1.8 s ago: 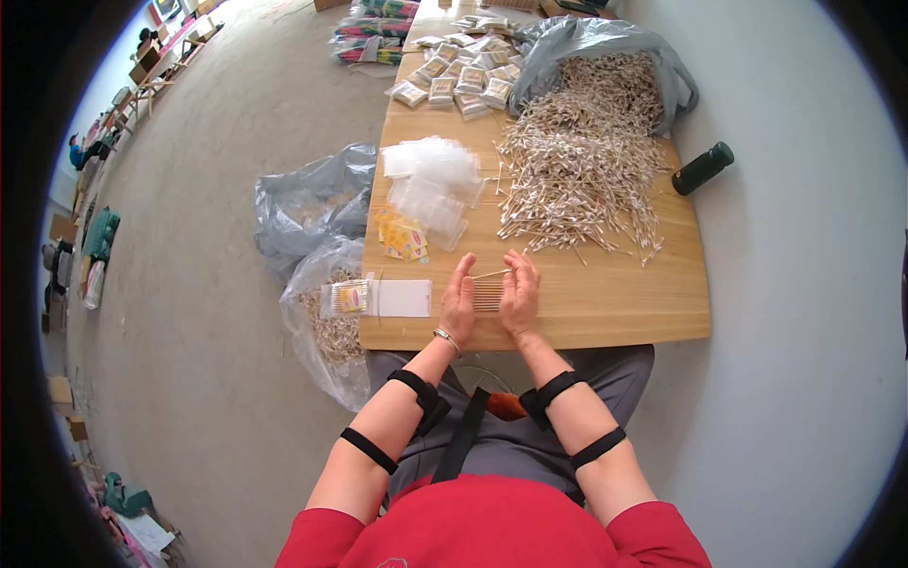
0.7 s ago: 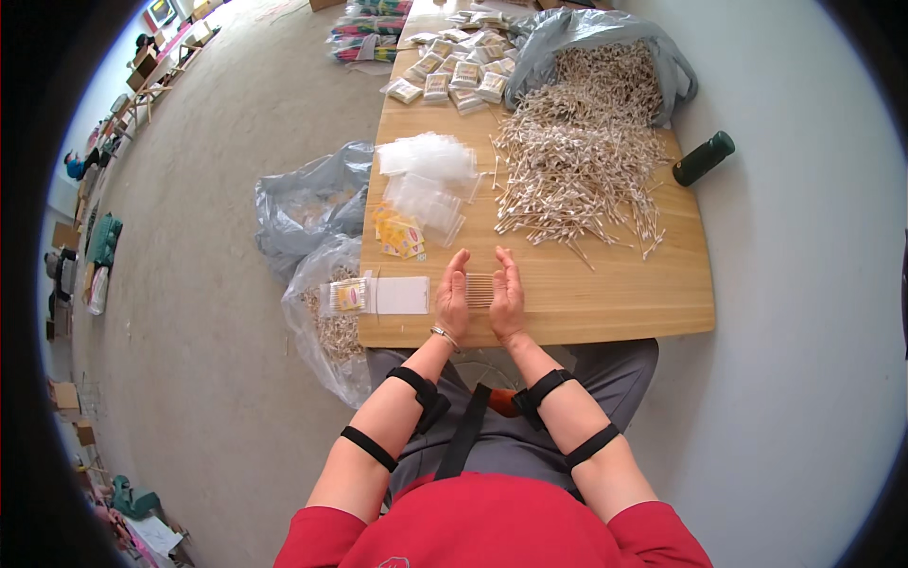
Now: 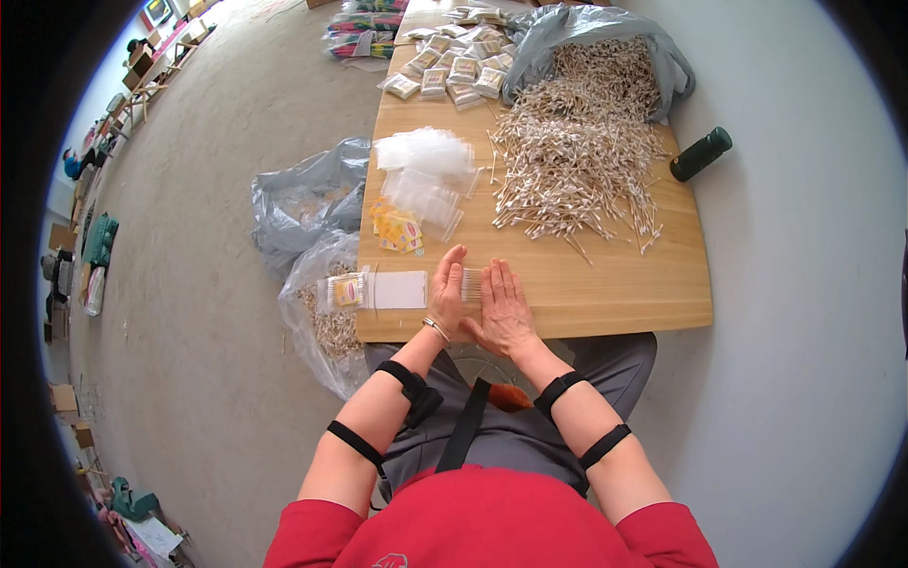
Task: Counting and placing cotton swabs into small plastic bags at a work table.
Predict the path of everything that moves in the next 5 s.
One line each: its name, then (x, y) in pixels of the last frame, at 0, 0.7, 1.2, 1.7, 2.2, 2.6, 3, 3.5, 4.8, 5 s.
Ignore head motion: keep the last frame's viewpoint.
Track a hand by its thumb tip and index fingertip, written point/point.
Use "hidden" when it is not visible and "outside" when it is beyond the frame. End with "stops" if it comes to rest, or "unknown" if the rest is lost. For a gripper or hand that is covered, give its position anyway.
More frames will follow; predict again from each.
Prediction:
left hand: (449, 263)/(457, 247) (491, 342)/(482, 296) (496, 339)/(478, 290) (497, 329)/(478, 287) (500, 322)/(477, 281) (500, 313)/(474, 273) (491, 309)/(476, 272) (475, 305)/(476, 268) (457, 282)/(448, 250) (457, 282)/(448, 251)
right hand: (462, 321)/(489, 268) (481, 308)/(493, 266) (479, 313)/(493, 266) unknown

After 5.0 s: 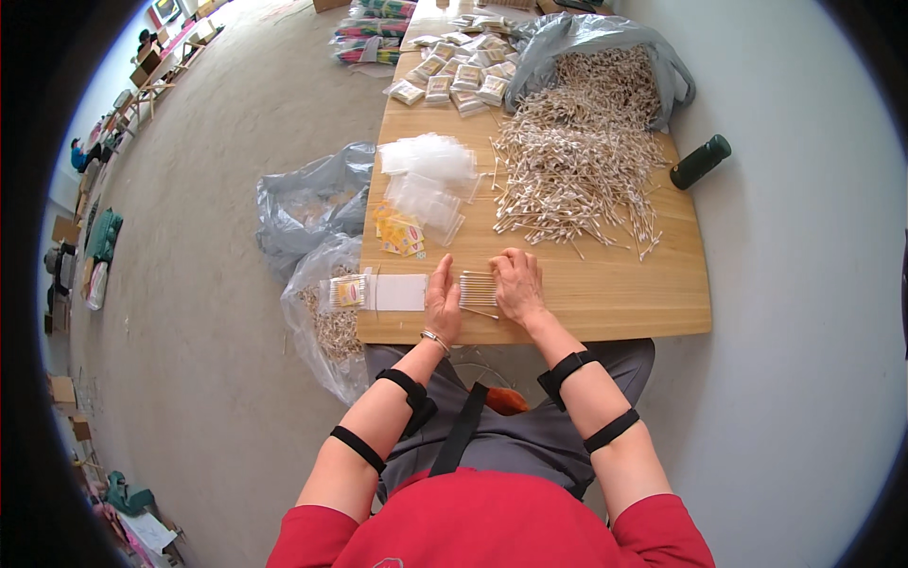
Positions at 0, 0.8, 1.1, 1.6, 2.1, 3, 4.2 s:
left hand: (455, 286)/(448, 255) (485, 288)/(477, 267) (480, 289)/(473, 269) (446, 272)/(455, 259) (441, 269)/(451, 255) (447, 269)/(457, 255) (472, 340)/(470, 306)
right hand: (495, 274)/(495, 267) (495, 284)/(496, 268) (537, 310)/(540, 291) (497, 322)/(507, 278) (497, 300)/(513, 266) (463, 322)/(484, 277) (467, 329)/(484, 274)

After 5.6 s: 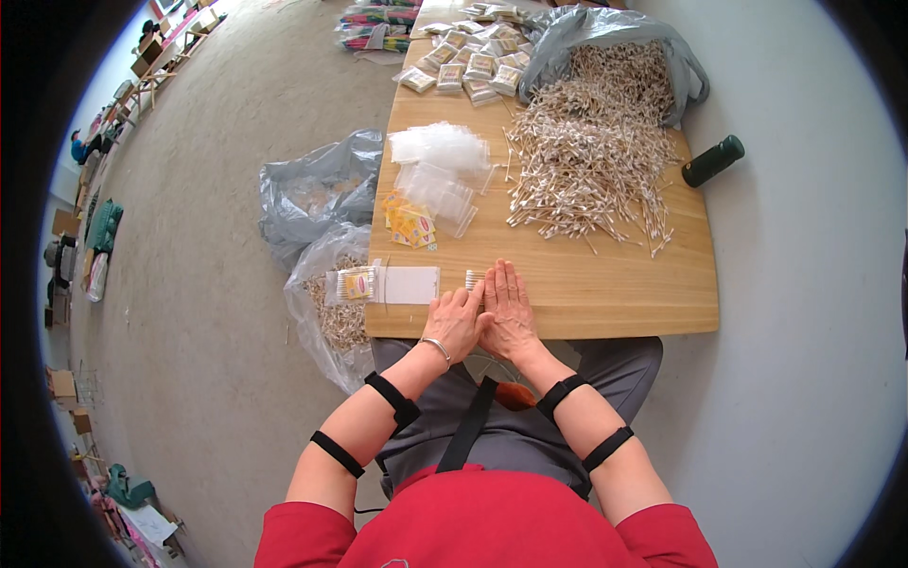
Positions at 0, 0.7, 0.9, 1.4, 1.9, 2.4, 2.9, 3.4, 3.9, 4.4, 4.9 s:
bunch of cotton swabs: (478, 284) (479, 286) (480, 285) (476, 288) (468, 287) (413, 285) (411, 286) (409, 286) (398, 286) (390, 285) (376, 285)
left hand: (489, 318)/(481, 281) (474, 314)/(478, 279) (469, 315)/(478, 279) (472, 305)/(473, 277) (454, 274)/(453, 252) (393, 269)/(403, 254) (389, 268)/(398, 253) (386, 270)/(397, 253) (359, 271)/(344, 251) (351, 271)/(363, 262) (348, 270)/(360, 262)

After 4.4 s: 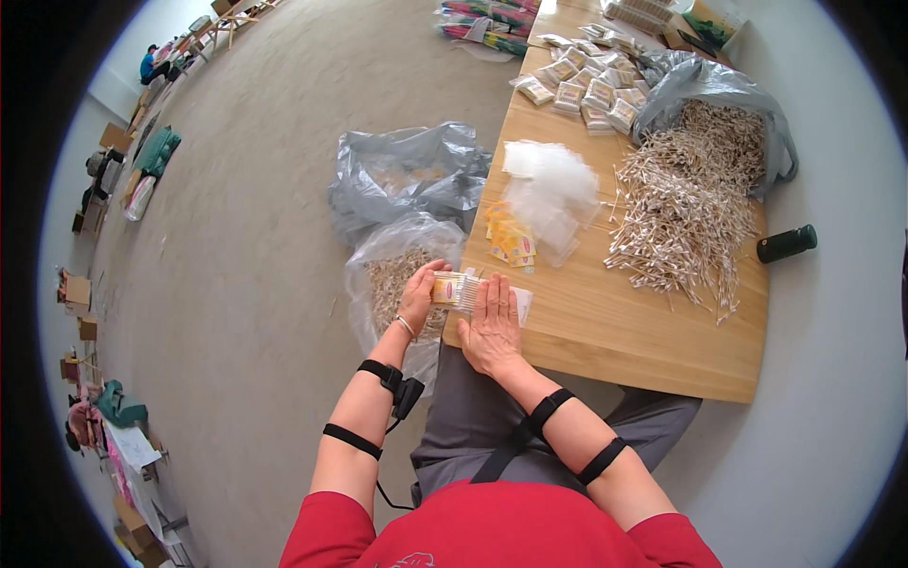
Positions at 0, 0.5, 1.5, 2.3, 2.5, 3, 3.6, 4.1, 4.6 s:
left hand: (431, 269)/(443, 261) (429, 267)/(441, 261) (417, 269)/(430, 263) (567, 315)/(577, 292) (562, 294)/(568, 272) (580, 308)/(581, 280) (587, 307)/(589, 300) (583, 278)/(585, 267) (576, 306)/(580, 299)
right hand: (459, 325)/(487, 281) (451, 315)/(479, 274) (464, 276)/(480, 240) (633, 313)/(647, 295) (624, 311)/(639, 292) (614, 312)/(627, 299) (621, 312)/(627, 306) stops

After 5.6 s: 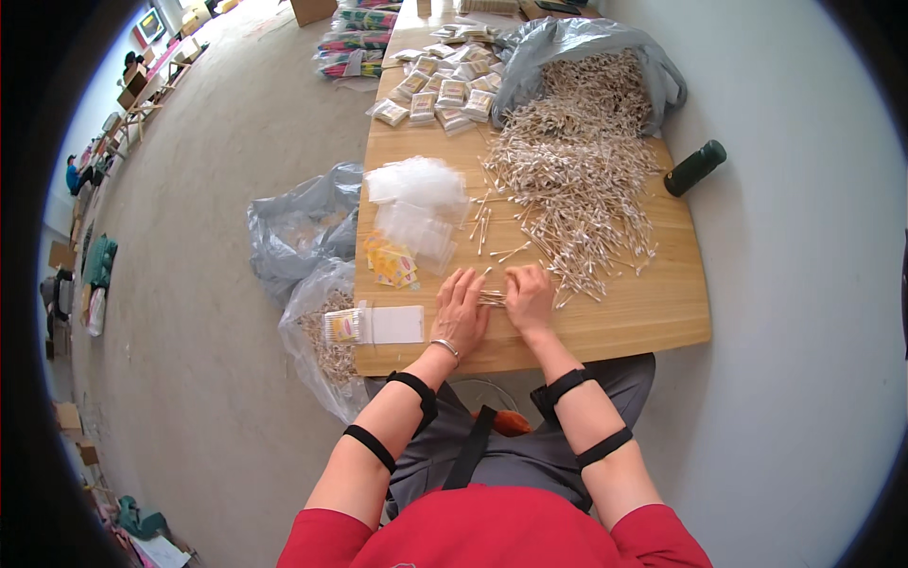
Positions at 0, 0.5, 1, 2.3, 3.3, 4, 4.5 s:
bunch of cotton swabs: (491, 298) (491, 298) (475, 295) (487, 306) (471, 311) (469, 313) (477, 308)
left hand: (483, 302)/(482, 282) (484, 306)/(486, 282) (456, 294)/(456, 269) (456, 294)/(461, 269) (456, 289)/(462, 272) (466, 260)/(463, 263) (456, 297)/(458, 284)
right hand: (504, 281)/(501, 277) (502, 266)/(501, 267) (472, 320)/(485, 277) (493, 315)/(501, 278) (467, 331)/(480, 289) (460, 341)/(481, 291) (487, 315)/(507, 274)

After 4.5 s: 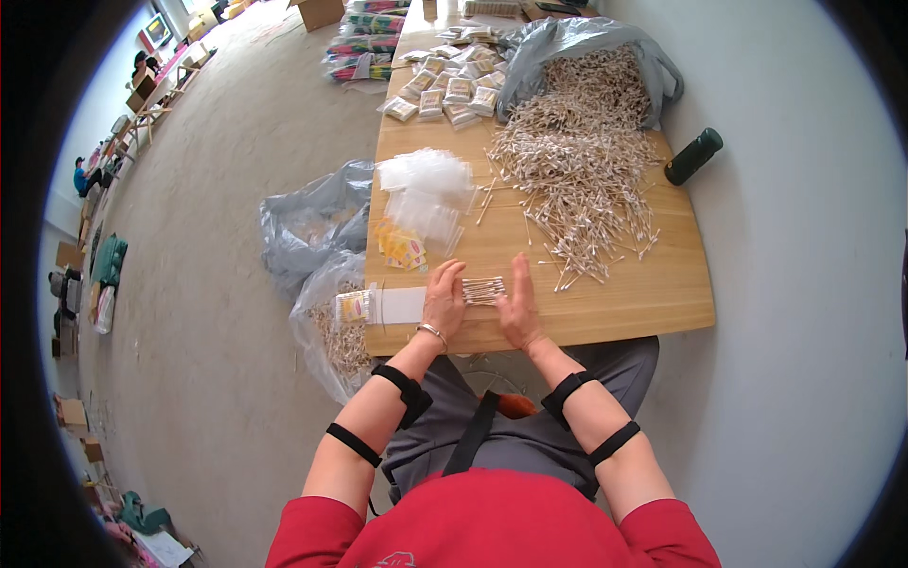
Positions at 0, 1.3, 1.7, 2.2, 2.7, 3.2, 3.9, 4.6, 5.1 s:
bunch of cotton swabs: (484, 291) (471, 295) (472, 293) (463, 294) stops
left hand: (463, 281)/(465, 268) (440, 277)/(449, 261) (440, 276)/(448, 260) (439, 278)/(444, 261) (438, 275)/(450, 257) (437, 276)/(447, 258) (433, 277)/(448, 258) (434, 279)/(448, 260) (461, 319)/(452, 288)
right hand: (493, 297)/(513, 258) (476, 321)/(486, 274) (485, 288)/(495, 254) (479, 296)/(474, 268) (454, 317)/(466, 276) (485, 281)/(493, 251) (460, 322)/(476, 276) (461, 325)/(475, 277) (458, 331)/(478, 276)

